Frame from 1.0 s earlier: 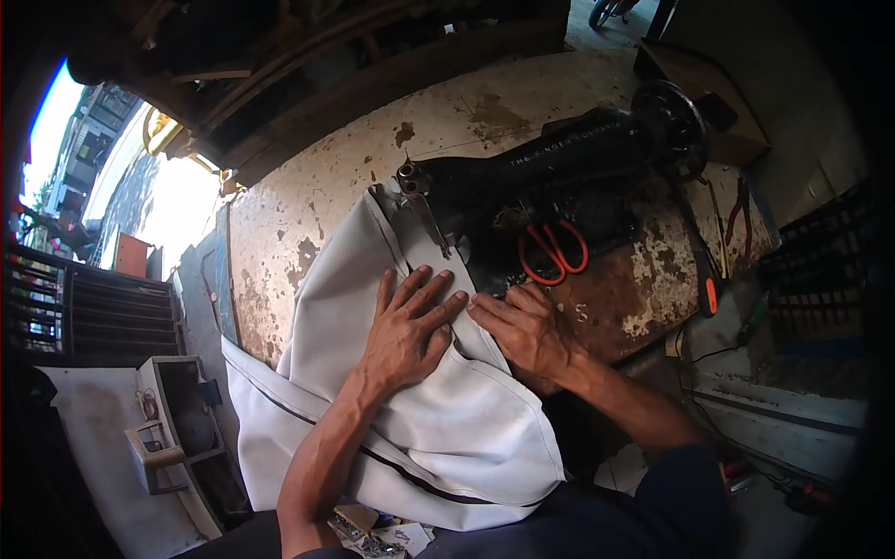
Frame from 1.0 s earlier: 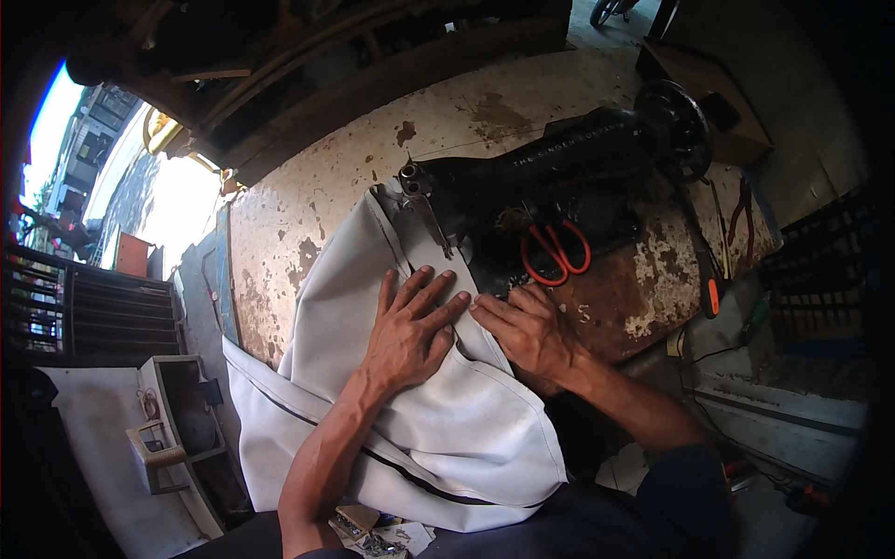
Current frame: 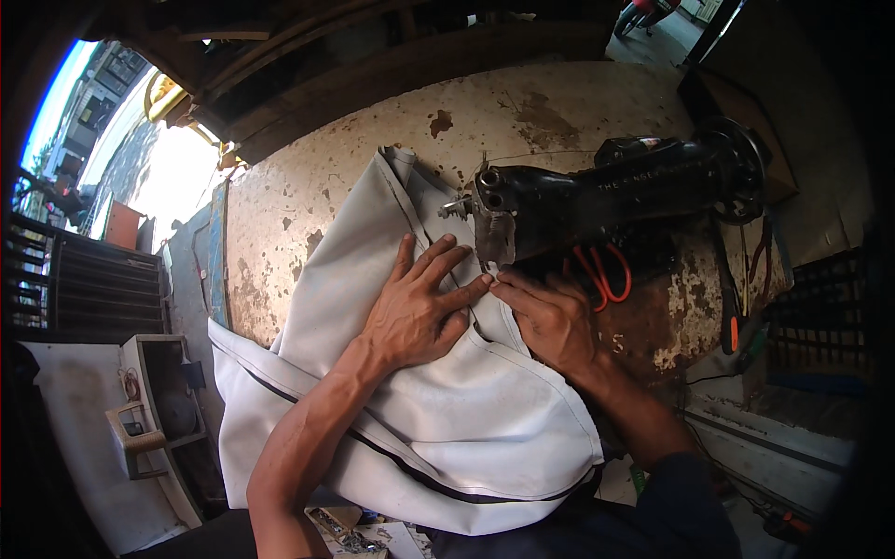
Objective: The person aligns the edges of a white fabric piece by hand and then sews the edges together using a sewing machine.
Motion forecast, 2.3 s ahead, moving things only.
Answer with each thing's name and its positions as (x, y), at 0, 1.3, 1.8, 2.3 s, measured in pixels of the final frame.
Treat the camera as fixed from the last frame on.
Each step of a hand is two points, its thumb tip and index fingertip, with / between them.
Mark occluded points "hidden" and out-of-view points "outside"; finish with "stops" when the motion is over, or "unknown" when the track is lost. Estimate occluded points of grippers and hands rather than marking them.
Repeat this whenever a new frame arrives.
white fabric piece with black zipper: (399, 356) (398, 359) (392, 344) (388, 332)
left hand: (453, 314)/(487, 280) (495, 358)/(495, 302) (483, 340)/(494, 291) (478, 324)/(495, 283)
right hand: (522, 299)/(501, 283) (531, 397)/(536, 389) (519, 383)/(521, 374) (509, 376)/(511, 362)

